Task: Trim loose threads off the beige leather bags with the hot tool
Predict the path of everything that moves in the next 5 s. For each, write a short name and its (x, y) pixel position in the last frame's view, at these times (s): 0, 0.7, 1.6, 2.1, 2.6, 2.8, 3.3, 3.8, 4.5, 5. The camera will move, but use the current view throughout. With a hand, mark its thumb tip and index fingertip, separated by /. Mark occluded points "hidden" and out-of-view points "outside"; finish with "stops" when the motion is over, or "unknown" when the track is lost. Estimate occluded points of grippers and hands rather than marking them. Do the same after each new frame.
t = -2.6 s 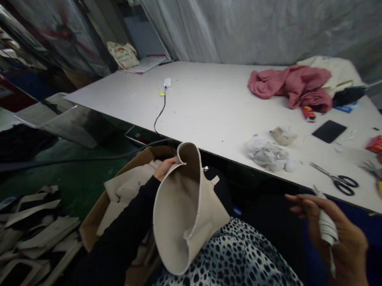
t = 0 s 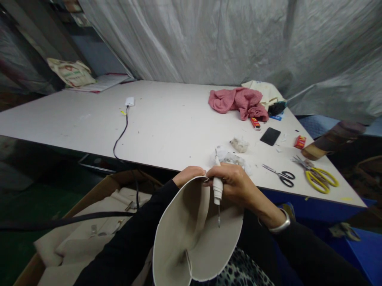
white pen-shaped hot tool: (218, 185) (219, 186) (256, 174) (251, 174) (250, 177) (249, 177) (250, 180) (254, 173) (246, 174) (243, 176)
beige leather bag: (198, 229) (203, 227) (213, 214) (213, 215) (213, 218) (213, 219) (212, 218) (209, 212) stops
right hand: (206, 182)/(205, 184) (208, 179)/(209, 183) (243, 168)/(241, 167) (240, 167)/(241, 167) (237, 174)/(235, 177) (236, 174)/(234, 178) (236, 175)/(234, 180) (243, 166)/(241, 167) (233, 171)/(231, 174) (229, 173)/(227, 176)

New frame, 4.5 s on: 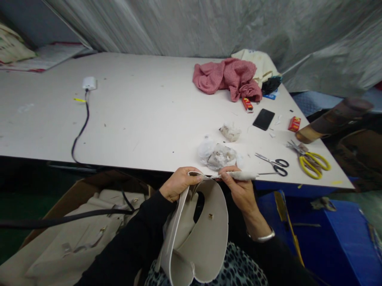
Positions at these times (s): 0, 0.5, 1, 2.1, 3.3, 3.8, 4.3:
white pen-shaped hot tool: (239, 176) (235, 177) (242, 204) (258, 222) (218, 215) (221, 238) (220, 209)
beige leather bag: (196, 229) (195, 231) (192, 234) (173, 219) (172, 215) outside (168, 257)
left hand: (206, 178)/(202, 178) (207, 179)/(203, 179) (204, 181)/(200, 180) (152, 180)/(148, 176) (148, 216)/(144, 215) (149, 232)/(152, 211) (200, 204)/(204, 198)
right hand: (223, 173)/(220, 176) (218, 175)/(215, 177) (219, 193)/(214, 190) (239, 207)/(235, 204) (202, 216)/(212, 210) (196, 230)/(211, 225) (206, 200)/(212, 197)

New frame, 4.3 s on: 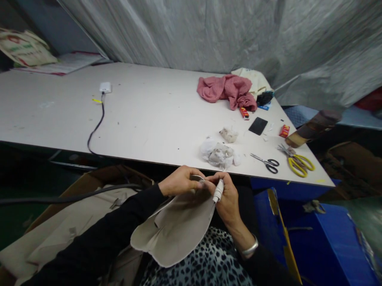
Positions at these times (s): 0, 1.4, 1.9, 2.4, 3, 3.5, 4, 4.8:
white pen-shaped hot tool: (219, 189) (248, 168) (238, 175) (236, 174) (243, 164) (243, 165) (237, 171) (231, 188)
beige leather bag: (176, 224) (193, 219) (195, 225) (198, 226) (191, 222) stops
left hand: (203, 185)/(206, 182) (211, 182)/(209, 183) (214, 187)/(214, 187) (216, 190)/(215, 191) (206, 181)/(205, 183) stops
right hand: (208, 181)/(213, 180) (234, 163)/(230, 165) (226, 173)/(222, 178) (222, 175)/(221, 184) (233, 157)/(230, 158) (230, 160)/(226, 162) (222, 169)/(219, 175) (213, 184)/(211, 187)

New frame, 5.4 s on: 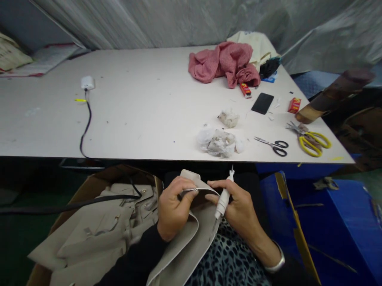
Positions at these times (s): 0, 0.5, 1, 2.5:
white pen-shaped hot tool: (224, 199) (223, 236) (219, 257) (216, 236)
beige leather bag: (191, 226) (178, 216) (174, 222) (181, 212)
left hand: (194, 189)/(197, 192) (178, 225)/(183, 228) unknown
right hand: (208, 198)/(210, 188) (214, 231)/(202, 226) (204, 248)/(194, 251) (209, 232)/(197, 228)

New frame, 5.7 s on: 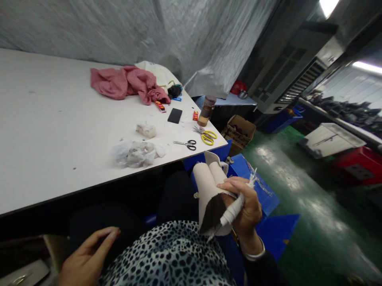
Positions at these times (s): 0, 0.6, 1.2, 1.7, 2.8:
white pen-shaped hot tool: (236, 207) (222, 211) (209, 208) (205, 211) (202, 211)
beige leather bag: (212, 195) (194, 198) (185, 200) (183, 201) (179, 200)
right hand: (224, 192)/(232, 184) (211, 196)/(209, 194) (195, 196)/(193, 193) (193, 198)/(190, 198) (190, 195)/(185, 192)

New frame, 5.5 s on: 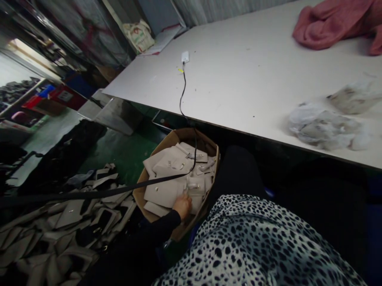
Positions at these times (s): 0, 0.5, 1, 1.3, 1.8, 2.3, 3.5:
white pen-shaped hot tool: hidden hidden outside (325, 189) (284, 161) (301, 163) outside
beige leather bag: (164, 191) (165, 190) (183, 196) (205, 188) (239, 183) (257, 182) (282, 173)
left hand: (189, 207)/(191, 205) (168, 204)/(175, 192) (191, 170)/(195, 170) (225, 150)/(221, 156) (265, 155)/(267, 158) (283, 150)/(280, 151) (301, 150)/(295, 155)

